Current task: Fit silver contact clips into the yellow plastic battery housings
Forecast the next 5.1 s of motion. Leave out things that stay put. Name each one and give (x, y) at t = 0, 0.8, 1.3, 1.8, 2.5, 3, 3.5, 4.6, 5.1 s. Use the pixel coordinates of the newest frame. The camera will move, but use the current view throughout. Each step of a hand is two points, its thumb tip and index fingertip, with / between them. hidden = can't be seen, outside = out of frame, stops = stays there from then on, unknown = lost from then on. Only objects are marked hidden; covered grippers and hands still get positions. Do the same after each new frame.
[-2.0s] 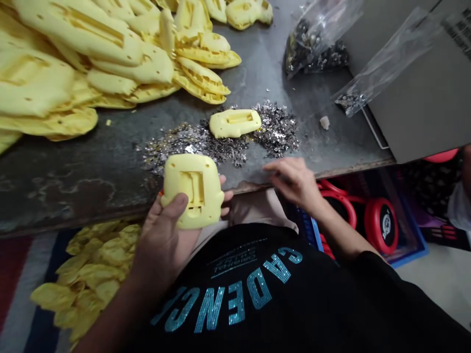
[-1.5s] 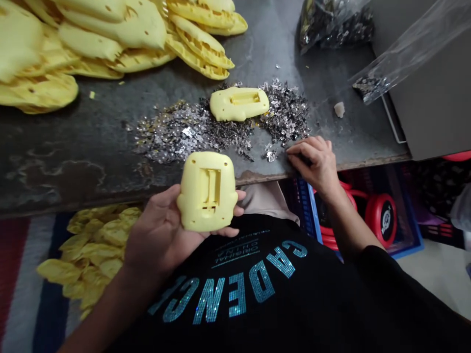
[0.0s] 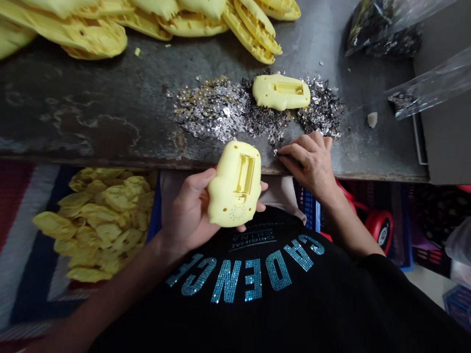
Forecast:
yellow plastic battery housing: (236, 184) (239, 206) (245, 205) (244, 205) (244, 208) (246, 209) (253, 210) hidden hidden
silver contact clip: (276, 152) (257, 169) (262, 172) (262, 176) (257, 178) (265, 185) hidden hidden hidden
silver contact clip: hidden hidden hidden hidden hidden hidden hidden (250, 148) (234, 194)
left hand: (218, 166)/(255, 166) (224, 179)/(263, 185) (231, 178)/(267, 184) (230, 180)/(266, 183) (222, 186)/(266, 179) (228, 190)/(266, 177) (252, 237)/(254, 192) unknown
right hand: (280, 156)/(278, 155) (263, 178)/(256, 170) (273, 181)/(263, 176) (273, 184)/(264, 176) (268, 189)/(257, 177) (264, 188)/(255, 164) (262, 197)/(257, 181) (255, 149)/(254, 149) (244, 195)/(250, 202)

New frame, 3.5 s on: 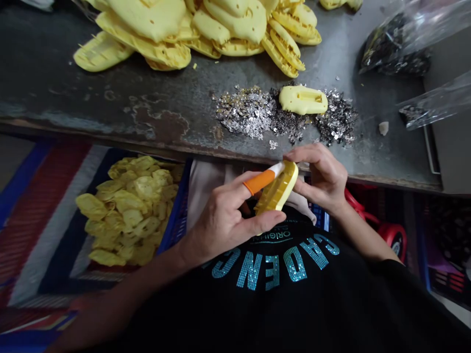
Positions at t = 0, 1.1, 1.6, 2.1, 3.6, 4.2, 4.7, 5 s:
yellow plastic battery housing: (277, 189) hidden hidden (242, 229) (259, 189) (258, 185) (265, 186) (265, 186)
silver contact clip: hidden (273, 145) (267, 170) (267, 204) (265, 173) (263, 169) (272, 176) hidden
right hand: (286, 180)/(285, 163) (277, 145)/(275, 146) (275, 171)/(279, 177) (270, 205)/(268, 210) (266, 168)/(267, 172) (272, 185)/(259, 172) (272, 177)/(264, 151) (264, 183)/(259, 154)

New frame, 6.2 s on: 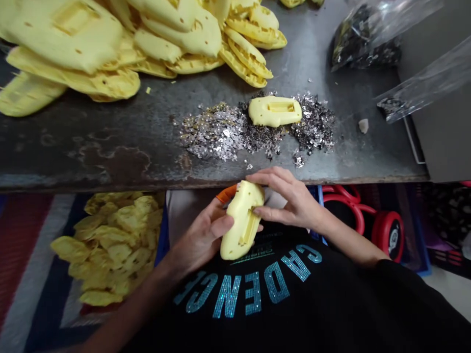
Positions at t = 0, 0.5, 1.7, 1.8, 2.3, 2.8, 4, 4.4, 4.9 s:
yellow plastic battery housing: (242, 220) (225, 196) (236, 210) (235, 213) (235, 222) (241, 217) hidden hidden hidden
yellow plastic battery housing: (274, 111) (274, 111) (274, 111) (274, 111) (274, 111) (274, 111) (274, 111) (275, 102) (252, 224)
silver contact clip: hidden hidden (248, 197) (247, 199) (247, 202) (251, 210) hidden hidden hidden
left hand: (233, 213)/(244, 187) (196, 187)/(233, 175) (211, 195)/(255, 188) (214, 198)/(256, 188) (212, 211)/(254, 190) (225, 218)/(243, 184) unknown
right hand: (256, 206)/(252, 179) (276, 155)/(281, 157) (250, 201)/(252, 197) (250, 202)/(252, 198) (251, 213)/(248, 205) (255, 215)/(246, 187) (282, 133)/(278, 103) (284, 124)/(279, 88) (297, 198)/(291, 177)

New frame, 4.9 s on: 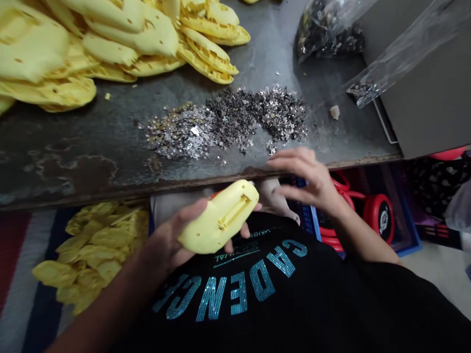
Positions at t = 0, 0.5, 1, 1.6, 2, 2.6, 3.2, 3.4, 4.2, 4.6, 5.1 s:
yellow plastic battery housing: (219, 217) (209, 199) (211, 200) (217, 218) (216, 223) (222, 218) (215, 226) (213, 229) (225, 223) (237, 218) (235, 215)
silver contact clip: hidden (270, 156) (271, 156) (233, 180) (233, 184) (238, 183) (234, 192) (231, 195) hidden hidden hidden
left hand: (206, 196)/(249, 196) (195, 183)/(228, 179) (197, 180)/(230, 178) (203, 189)/(243, 179) (204, 190)/(241, 176) (209, 187)/(245, 174) (207, 196)/(237, 182) (209, 199)/(238, 182) (226, 203)/(232, 181) (252, 254)/(246, 198) (249, 252)/(239, 199)
right hand: (269, 188)/(262, 168) (277, 155)/(276, 155) (277, 154)/(276, 156) (240, 188)/(236, 186) (240, 196)/(230, 191) (250, 192)/(232, 186) (231, 195)/(229, 182) (226, 200)/(227, 185) (237, 194)/(228, 185) (255, 191)/(250, 179) (258, 196)/(255, 179)

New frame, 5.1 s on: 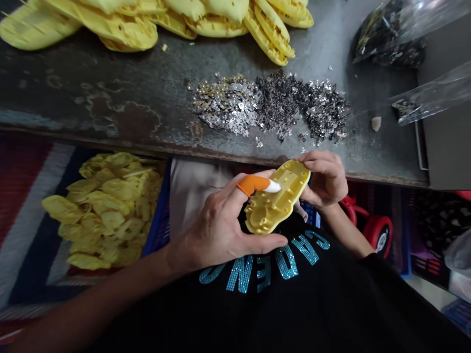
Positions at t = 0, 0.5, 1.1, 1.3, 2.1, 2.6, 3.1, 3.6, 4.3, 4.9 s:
yellow plastic battery housing: (277, 197) (277, 199) (274, 192) (256, 188) (242, 187) (205, 169) (222, 169) (244, 174) (248, 194) (255, 200)
left hand: (272, 236)/(278, 182) (282, 239)/(288, 180) (270, 224)/(273, 168) (241, 189)/(271, 163) (207, 246)/(221, 169) (189, 187)/(209, 137) (199, 165)/(229, 144) (220, 159)/(254, 150) (226, 172)/(267, 170) (237, 177)/(273, 175)
right hand: (293, 185)/(301, 167) (289, 186)/(298, 172) (284, 177)/(283, 161) (282, 175)/(276, 152) (258, 200)/(266, 186) (252, 184)/(253, 178) (292, 147)/(292, 149) (287, 142)/(287, 143) (268, 185)/(271, 187) (273, 194)/(272, 191)

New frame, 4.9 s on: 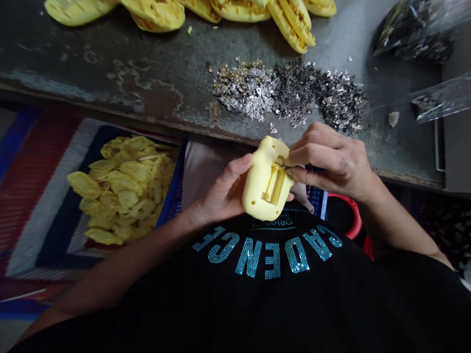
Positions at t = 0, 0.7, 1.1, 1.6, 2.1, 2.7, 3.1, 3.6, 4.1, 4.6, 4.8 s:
yellow plastic battery housing: (268, 179) (270, 180) (268, 177) (267, 178) (277, 168) (264, 151) (221, 137) (226, 138) (230, 138) (242, 157) (251, 166)
silver contact clip: hidden hidden hidden hidden hidden hidden (273, 129) (273, 130) (277, 151) (276, 154) (272, 145)
left hand: (254, 152)/(286, 159) (264, 156)/(291, 157) (259, 153)/(286, 157) (257, 156)/(282, 159) (272, 186)/(272, 145) (253, 168)/(255, 139) (212, 143)/(223, 121) (217, 141)/(231, 125) (220, 143)/(233, 126) (226, 146)/(252, 137) (233, 152)/(265, 146)
right hand: (287, 172)/(285, 172) (279, 181)/(287, 178) (291, 172)/(285, 166) (288, 174)/(276, 165) (279, 166)/(278, 132) (286, 146)/(286, 121) (277, 139)/(274, 141) (277, 133)/(275, 133) (279, 147)/(282, 151) (279, 153)/(278, 155) (273, 151)/(277, 151)

